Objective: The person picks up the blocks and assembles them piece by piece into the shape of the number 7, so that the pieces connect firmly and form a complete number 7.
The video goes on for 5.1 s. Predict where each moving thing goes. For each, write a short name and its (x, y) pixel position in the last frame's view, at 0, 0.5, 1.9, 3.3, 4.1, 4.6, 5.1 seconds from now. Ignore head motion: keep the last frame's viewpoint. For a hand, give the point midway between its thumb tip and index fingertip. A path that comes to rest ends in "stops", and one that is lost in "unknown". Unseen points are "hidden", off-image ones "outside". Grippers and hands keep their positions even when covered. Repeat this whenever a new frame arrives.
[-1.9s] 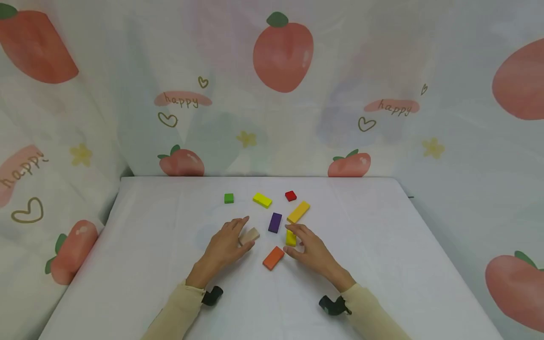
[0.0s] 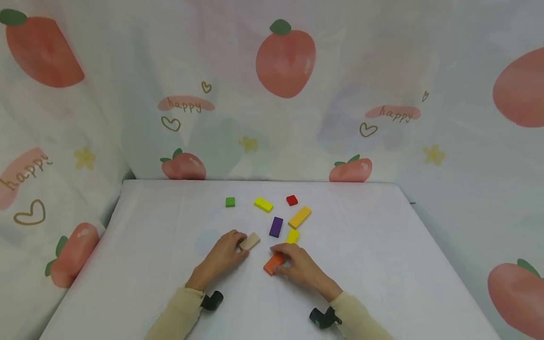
natural wood block: (249, 242) (249, 241) (250, 242) (255, 254) (260, 258) stops
orange block: (275, 263) (274, 263) (279, 254) (282, 247) stops
yellow block: (292, 238) (292, 237) (296, 232) (298, 226) stops
left hand: (258, 245) (257, 244) (259, 245) (264, 257) (268, 260) stops
right hand: (282, 258) (282, 261) (287, 255) (289, 247) (288, 249) (288, 247) (290, 244)

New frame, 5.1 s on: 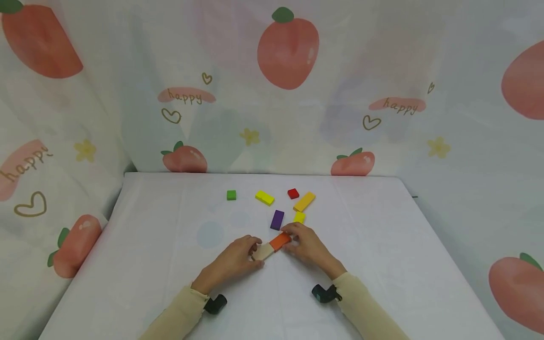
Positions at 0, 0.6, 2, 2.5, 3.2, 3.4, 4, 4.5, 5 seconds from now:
natural wood block: (264, 252) (263, 253) (265, 254) (267, 254) (270, 257) stops

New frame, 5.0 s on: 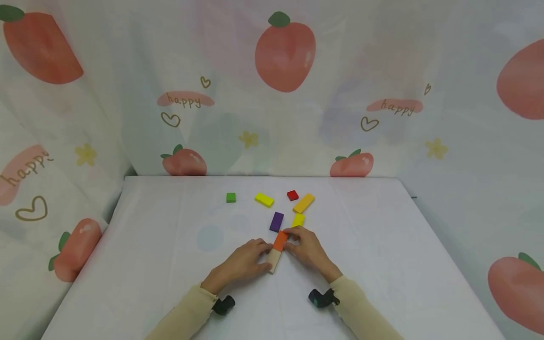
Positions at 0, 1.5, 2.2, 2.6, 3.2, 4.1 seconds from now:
right hand: (293, 238) (304, 226) (312, 219) (314, 218) (311, 219) (309, 220)

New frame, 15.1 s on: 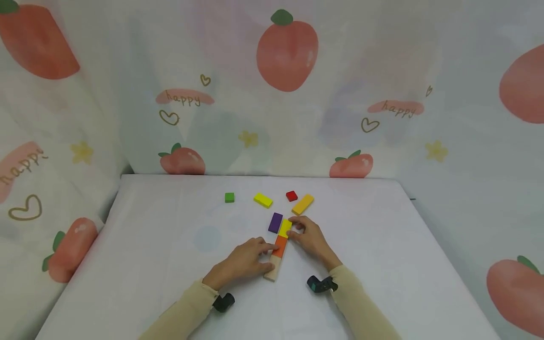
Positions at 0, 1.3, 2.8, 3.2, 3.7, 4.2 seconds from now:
right hand: (298, 226) (298, 226) (313, 208) (319, 204) stops

